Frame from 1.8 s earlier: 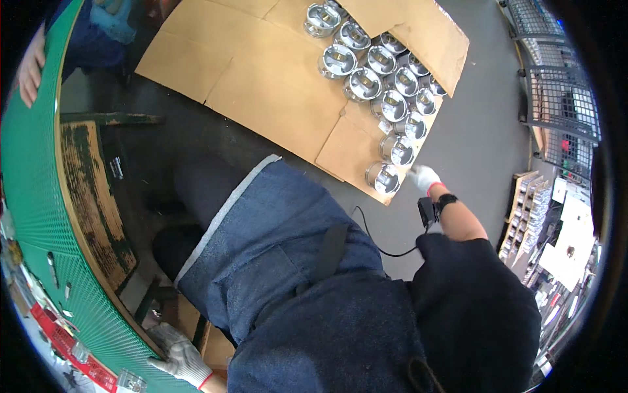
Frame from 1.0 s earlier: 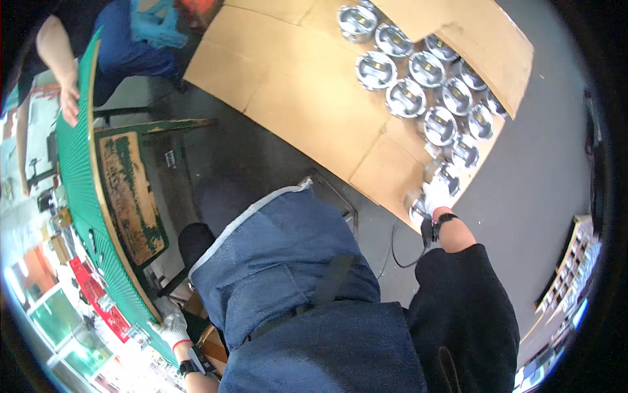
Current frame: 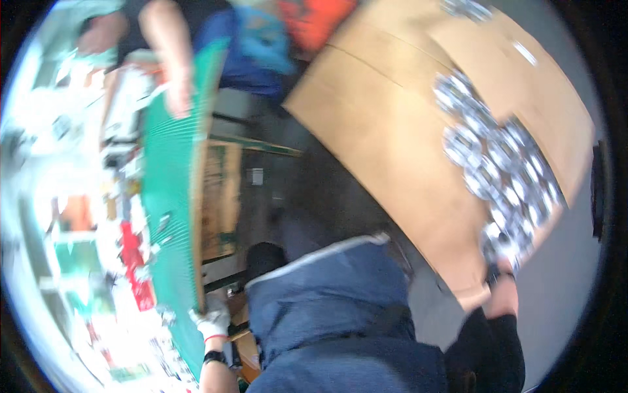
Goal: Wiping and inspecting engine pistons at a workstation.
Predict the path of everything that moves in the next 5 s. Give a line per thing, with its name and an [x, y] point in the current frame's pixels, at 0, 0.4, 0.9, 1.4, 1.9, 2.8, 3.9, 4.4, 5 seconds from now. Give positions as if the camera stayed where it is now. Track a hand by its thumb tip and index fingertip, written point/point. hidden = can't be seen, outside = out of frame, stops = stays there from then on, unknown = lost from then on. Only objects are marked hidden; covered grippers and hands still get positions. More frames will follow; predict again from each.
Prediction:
silver engine piston: [496, 243] [477, 247] [452, 271] [175, 315] [162, 301] [149, 336] [193, 346] [177, 345] [164, 335]
silver engine piston: [517, 232] [500, 228] [485, 213] [135, 265] [153, 310] stops
thin metal deburring tool: [158, 247] [158, 247] [158, 247] [158, 247] [158, 247] [164, 237] [178, 267] [177, 264] [177, 292]
left hand: [189, 308]/[204, 296] [191, 315]/[206, 299] [197, 314]/[216, 299] [201, 347]/[191, 341] [206, 342]/[194, 335] [186, 333]/[174, 327] [227, 341]/[219, 335] [203, 343]/[197, 340] [176, 330]/[160, 328]
right hand: [496, 239]/[502, 230] [482, 241]/[497, 228] [489, 252]/[498, 223] [164, 288]/[133, 235] [160, 293]/[153, 294] [169, 230]/[161, 235] [168, 268]/[172, 263] [163, 263]/[169, 260] [174, 299]/[173, 300]

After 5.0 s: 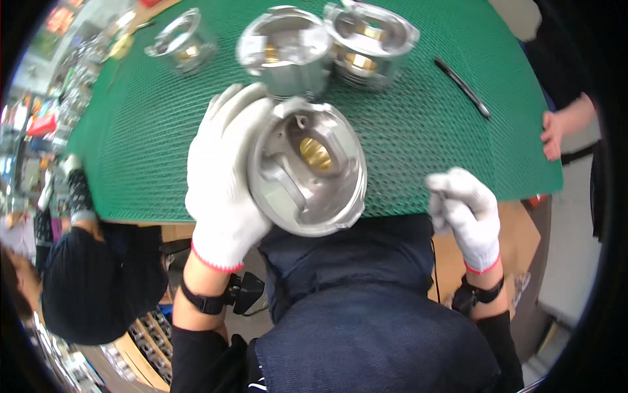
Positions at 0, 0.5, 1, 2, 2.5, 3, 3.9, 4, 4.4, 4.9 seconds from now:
silver engine piston: [306, 167] [378, 186] [323, 161] [376, 193] [374, 177] [157, 128] stops
silver engine piston: [286, 53] [286, 53] [286, 53] [286, 53] [286, 53] [286, 53] [291, 199] [293, 203] [269, 165] [299, 159]
thin metal deburring tool: [431, 185] [394, 194] [400, 237] [413, 173] [393, 224] [445, 151] hidden hidden hidden hidden
left hand: [285, 154]/[266, 101] [379, 171]/[394, 127] [316, 137]/[311, 85] [363, 174]/[393, 134] [362, 151]/[375, 121] [156, 153]/[126, 119] [285, 224]/[281, 195] [281, 221]/[280, 192] [277, 200]/[277, 177] [213, 143]/[275, 120]
right hand: [443, 205]/[426, 184] [410, 200]/[407, 188] [427, 232]/[424, 227] [419, 181]/[405, 196] [403, 223]/[416, 216] [447, 156]/[451, 156] [448, 149]/[450, 146] stops

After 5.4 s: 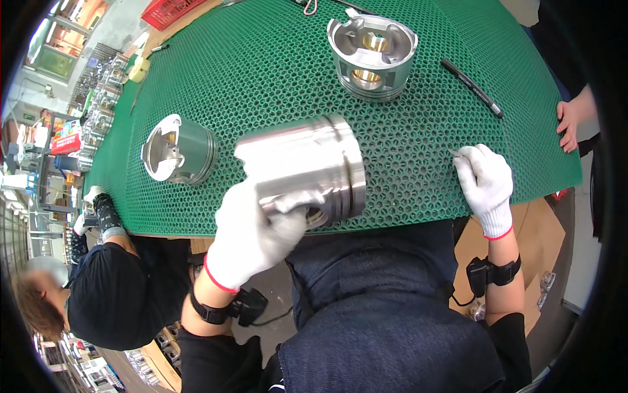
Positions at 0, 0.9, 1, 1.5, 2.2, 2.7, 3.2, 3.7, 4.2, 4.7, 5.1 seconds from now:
silver engine piston: [302, 172] [367, 188] [375, 193] [368, 164] [324, 142] [399, 196] [383, 169] [255, 144] [181, 132] [189, 124] [189, 124]
silver engine piston: [372, 57] [372, 57] [372, 57] [372, 57] [372, 57] [372, 57] [372, 57] [372, 57] [372, 57] [371, 54] [296, 138]
thin metal deburring tool: [455, 154] [412, 191] [400, 177] [390, 208] [416, 190] [434, 177] [398, 207] [436, 180] [462, 161] [462, 165] [470, 162]
left hand: [287, 210]/[294, 174] [369, 185]/[385, 138] [370, 179]/[381, 133] [376, 114]/[386, 93] [302, 185]/[255, 139] [386, 180]/[413, 138] [391, 135]/[391, 116] [249, 142]/[230, 119] [172, 146]/[162, 137] [361, 80]/[375, 57] [292, 165]/[289, 138]
right hand: [459, 159]/[462, 156] [416, 197]/[409, 202] [406, 186]/[398, 191] [400, 210]/[422, 207] [428, 251]/[417, 255] [441, 185]/[426, 204] [411, 209]/[430, 208] [472, 159]/[472, 156] [467, 166]/[472, 163] [467, 170]/[474, 167] [473, 167]/[476, 163]

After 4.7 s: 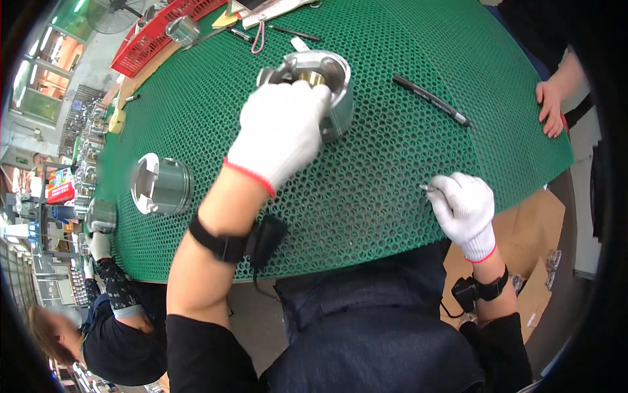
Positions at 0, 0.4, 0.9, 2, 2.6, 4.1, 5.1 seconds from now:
silver engine piston: [314, 93] [253, 191] [271, 252] [272, 251] [239, 214] [255, 218] [333, 221]
thin metal deburring tool: [428, 188] [439, 182] hidden [361, 316] hidden hidden [345, 239]
left hand: [308, 123]/[319, 94] [254, 215]/[248, 191] [271, 278]/[266, 262] [281, 279]/[274, 265] [205, 230]/[228, 211] [257, 249]/[265, 230] [320, 197]/[321, 164]

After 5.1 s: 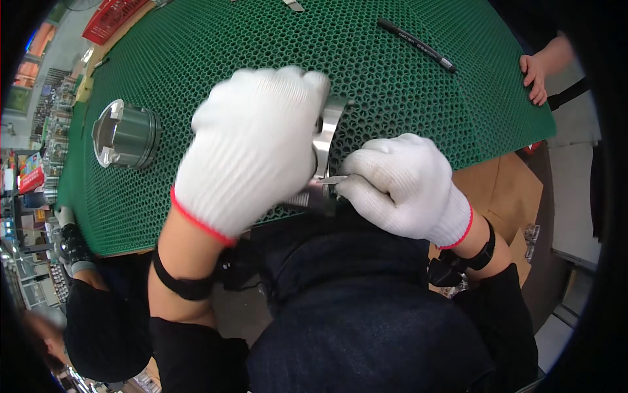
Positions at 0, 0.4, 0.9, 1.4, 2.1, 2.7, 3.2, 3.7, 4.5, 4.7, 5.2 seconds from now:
silver engine piston: [319, 157] [340, 146] [248, 124] [268, 135] [339, 146] [233, 150] [214, 183] [128, 135] stops
thin metal deburring tool: [333, 180] hidden hidden hidden [355, 191] [374, 64] stops
left hand: [304, 128]/[304, 93] [335, 124]/[330, 108] [274, 181]/[182, 143] [244, 121]/[228, 85] [329, 99]/[339, 71] [252, 297]/[251, 263] [240, 249]/[231, 223] [191, 225]/[141, 161] [183, 120]/[194, 133] [156, 121]/[168, 133] [153, 130]/[166, 141]
right hand: [350, 191]/[357, 183] [387, 183]/[406, 179] [402, 195]/[393, 206] [397, 193]/[379, 208] [373, 191]/[384, 182] [419, 115]/[402, 81] [445, 135]/[439, 111] [472, 231]/[480, 220] [436, 314]/[447, 318] [439, 311]/[447, 315] [437, 313]/[442, 314]

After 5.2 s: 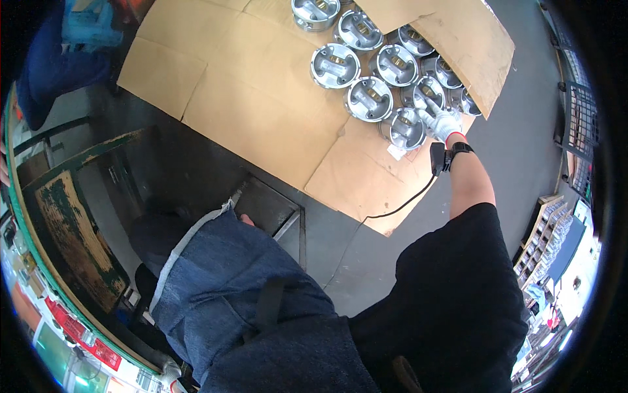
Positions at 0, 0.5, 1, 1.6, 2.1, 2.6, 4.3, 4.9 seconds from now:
thin metal deburring tool: [86, 327] [86, 327] [86, 327] [86, 327] [86, 327] [86, 327] [80, 340] [79, 334]
silver engine piston: [404, 129] [400, 127] [401, 131] [375, 157] [372, 185] [261, 327] [152, 357] [166, 355]
silver engine piston: [427, 95] [423, 96] [424, 98] [400, 126] [391, 146] [178, 217] [121, 376] [121, 376]
silver engine piston: [445, 127] [440, 133] [434, 138] [416, 163] hidden hidden [93, 343] [93, 343]
left hand: [153, 360]/[161, 350] [155, 367]/[162, 358] [152, 365]/[158, 354] [155, 365]/[160, 348] [163, 362]/[165, 346] [173, 380]/[169, 370] [167, 361]/[158, 364] [169, 363]/[161, 354]
right hand: [417, 117]/[426, 102] [407, 123]/[419, 98] [401, 118]/[420, 106] [380, 151]/[401, 130] [383, 177]/[402, 145] [305, 268]/[224, 221] [73, 318]/[77, 310] [67, 313]/[67, 303]

